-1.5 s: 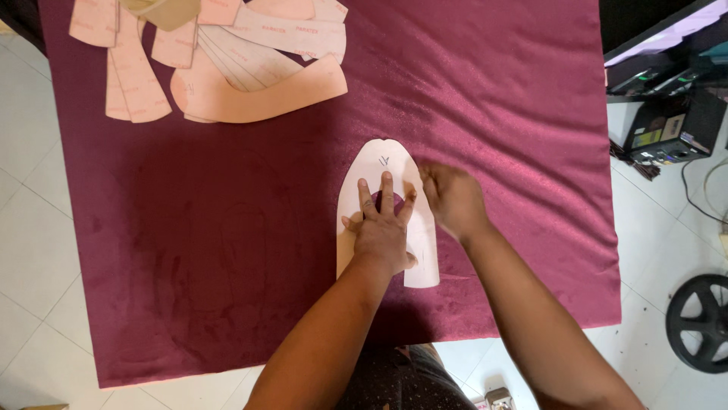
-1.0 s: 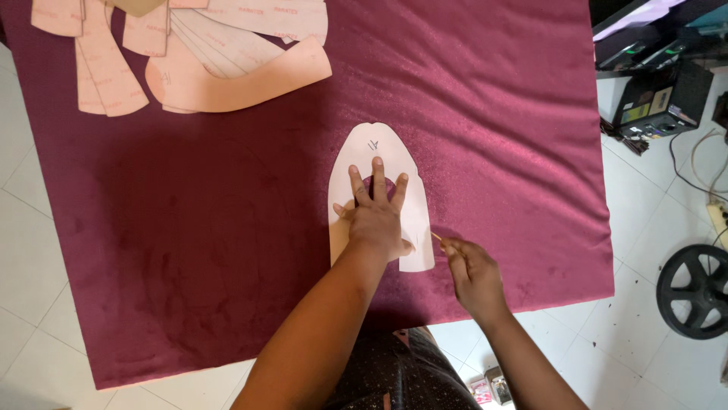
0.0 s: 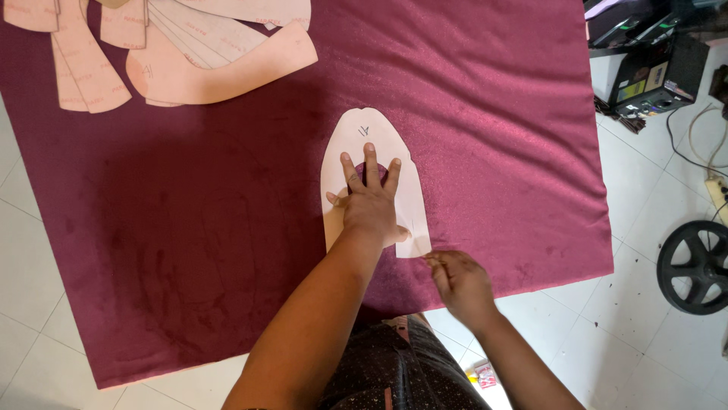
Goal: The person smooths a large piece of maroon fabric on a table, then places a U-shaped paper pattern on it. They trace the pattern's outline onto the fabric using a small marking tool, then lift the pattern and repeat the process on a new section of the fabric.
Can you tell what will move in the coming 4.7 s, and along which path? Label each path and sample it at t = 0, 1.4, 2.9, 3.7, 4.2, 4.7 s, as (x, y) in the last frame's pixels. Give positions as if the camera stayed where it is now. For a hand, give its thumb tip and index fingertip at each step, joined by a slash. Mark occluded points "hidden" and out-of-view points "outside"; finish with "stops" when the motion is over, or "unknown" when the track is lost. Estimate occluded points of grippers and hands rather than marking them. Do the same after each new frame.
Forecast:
small thin marking tool: (428, 257) (435, 258) (404, 258) hidden hidden hidden
left hand: (406, 238)/(397, 158) (406, 238)/(396, 159) (397, 227)/(397, 160) (385, 214)/(399, 160) (369, 198)/(395, 160) (359, 197)/(394, 159)
right hand: (430, 264)/(429, 260) (441, 266)/(438, 264) (413, 267)/(410, 262) (412, 248)/(411, 246) (411, 219)/(412, 217) (411, 236)/(414, 241)

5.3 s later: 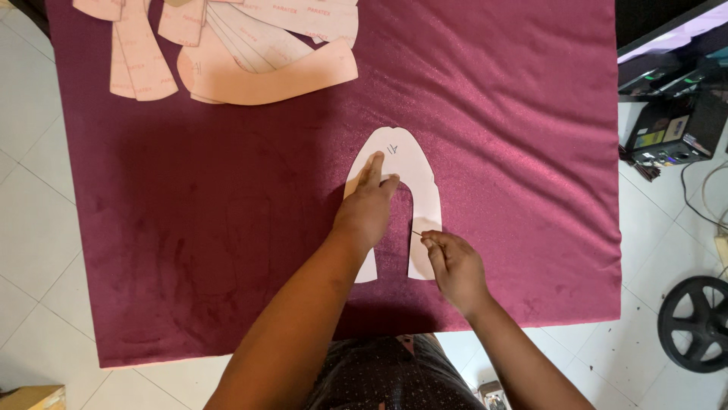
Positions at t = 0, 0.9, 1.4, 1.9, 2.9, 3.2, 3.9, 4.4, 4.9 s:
small thin marking tool: (419, 235) (420, 199) (410, 183) (383, 183) hidden hidden (377, 229) (379, 259) (381, 274)
left hand: (364, 208)/(392, 178) (360, 192)/(377, 173) (354, 187)/(369, 179) (357, 184)/(366, 186) (353, 202)/(369, 189) (359, 213)/(376, 183) (359, 207)/(367, 194) (357, 251)/(370, 182) (357, 252)/(369, 183)
right hand: (430, 245)/(427, 240) (430, 204)/(432, 200) (420, 182)/(420, 179) (393, 188)/(390, 183) (382, 209)/(380, 205) (382, 238)/(379, 237) (389, 246)/(384, 238) (388, 266)/(385, 262) (389, 282)/(387, 273)

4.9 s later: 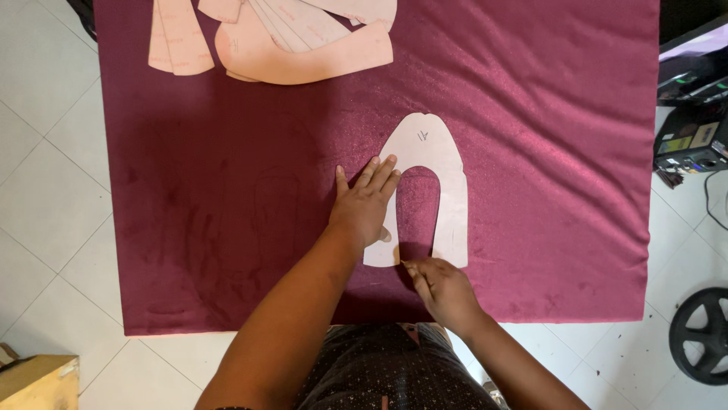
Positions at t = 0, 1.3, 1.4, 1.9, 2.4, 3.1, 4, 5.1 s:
small thin marking tool: (405, 264) (403, 268) (396, 269) (380, 270) (374, 268) (378, 269) (391, 231) hidden
left hand: (383, 240)/(399, 171) (379, 247)/(398, 169) (380, 245)/(399, 169) (380, 243)/(398, 169) (379, 243)/(399, 170) (379, 242)/(400, 169) (412, 250)/(400, 223) (426, 250)/(414, 226)
right hand: (413, 272)/(411, 263) (412, 277)/(409, 271) (404, 278)/(400, 274) (392, 282)/(385, 274) (388, 282)/(381, 273) (392, 284)/(387, 276) (408, 235)/(400, 228) (376, 256)/(367, 257)

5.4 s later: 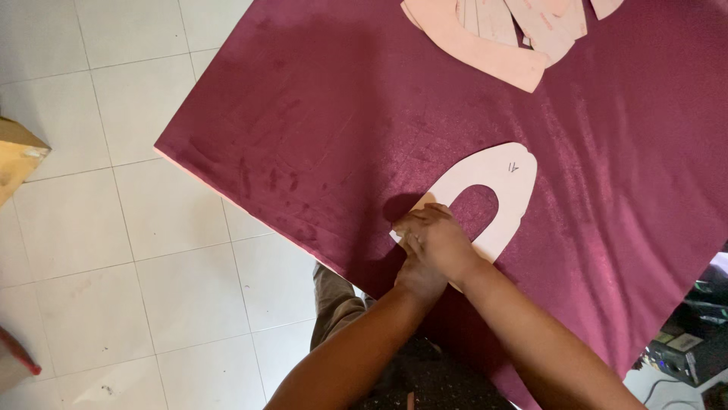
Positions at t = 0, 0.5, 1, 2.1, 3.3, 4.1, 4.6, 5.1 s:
U-shaped pale pink paper pattern marked 41: (496, 175) (496, 175) (496, 175) (496, 175) (496, 175) (493, 186) (529, 378) (518, 342)
small thin marking tool: hidden hidden hidden hidden (462, 173) (501, 284) (530, 326) (563, 372)
left hand: (435, 269)/(436, 242) (436, 272)/(440, 248) (437, 268)/(436, 242) (432, 262)/(436, 227) (429, 266)/(440, 222) (420, 248)/(418, 220) (430, 280)/(446, 287) (377, 254)/(391, 230)
right hand: (409, 232)/(397, 227) (412, 235)/(404, 229) (411, 231)/(407, 227) (454, 179)/(453, 178) (465, 174)/(460, 170) (495, 286)/(489, 271) (553, 360)/(511, 345) (551, 357)/(544, 357)

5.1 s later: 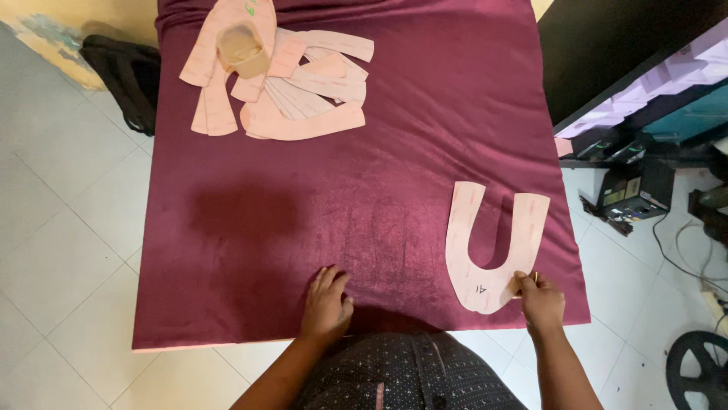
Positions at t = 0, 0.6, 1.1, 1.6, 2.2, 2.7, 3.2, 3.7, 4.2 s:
U-shaped pale pink paper pattern marked 41: (486, 280) (490, 275) (476, 270) (476, 270) (476, 270) (476, 270) (472, 272) (471, 275) (475, 301)
small thin marking tool: (536, 277) (526, 258) (565, 210) (563, 192) (512, 186) (505, 206) (499, 225) (490, 232) (501, 261)
left hand: (348, 297)/(346, 273) (411, 325)/(401, 295) (408, 329)/(400, 294) (406, 330)/(399, 295) (424, 326)/(402, 292) (424, 330)/(407, 293) (422, 329)/(405, 292) (419, 326)/(423, 295) (439, 311)/(425, 276)
right hand: (519, 273)/(519, 277) (509, 259)/(504, 254) (541, 209)/(548, 221) (547, 190)/(557, 185) (503, 187)/(501, 175) (473, 156)/(473, 135) (480, 236)/(505, 209) (470, 242)/(500, 219) (479, 270)/(510, 248)

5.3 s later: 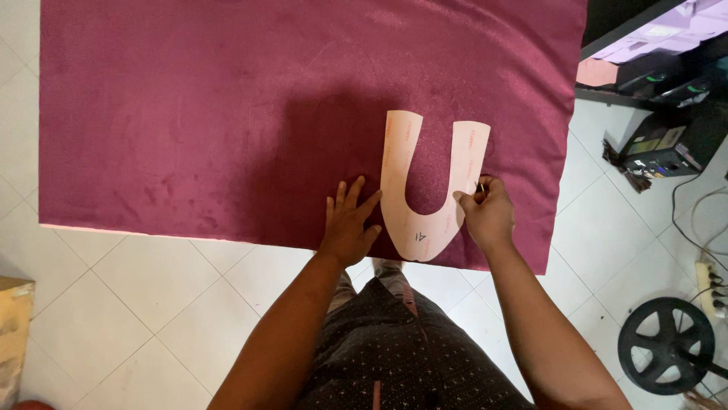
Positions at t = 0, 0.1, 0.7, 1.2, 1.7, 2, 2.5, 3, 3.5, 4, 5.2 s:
small thin marking tool: (481, 188) (482, 188) (482, 188) (481, 188) (476, 187) (475, 189) (509, 177) (401, 169) hidden hidden (396, 123)
left hand: (379, 230)/(380, 192) (378, 230)/(380, 192) (378, 230)/(381, 191) (376, 233)/(381, 190) (383, 238)/(380, 191) (392, 239)/(379, 192) (399, 216)/(397, 186) (406, 234)/(400, 207) (415, 238)/(407, 216) (416, 229)/(408, 209) (398, 224)/(407, 163)
right hand: (455, 195)/(478, 185) (456, 195)/(478, 184) (457, 196)/(480, 185) (457, 196)/(479, 185) (455, 196)/(479, 184) (455, 196)/(480, 183) (490, 179)/(518, 170) (408, 162)/(405, 159) (386, 183)/(386, 181) (389, 171)/(389, 174) (399, 119)/(400, 120)

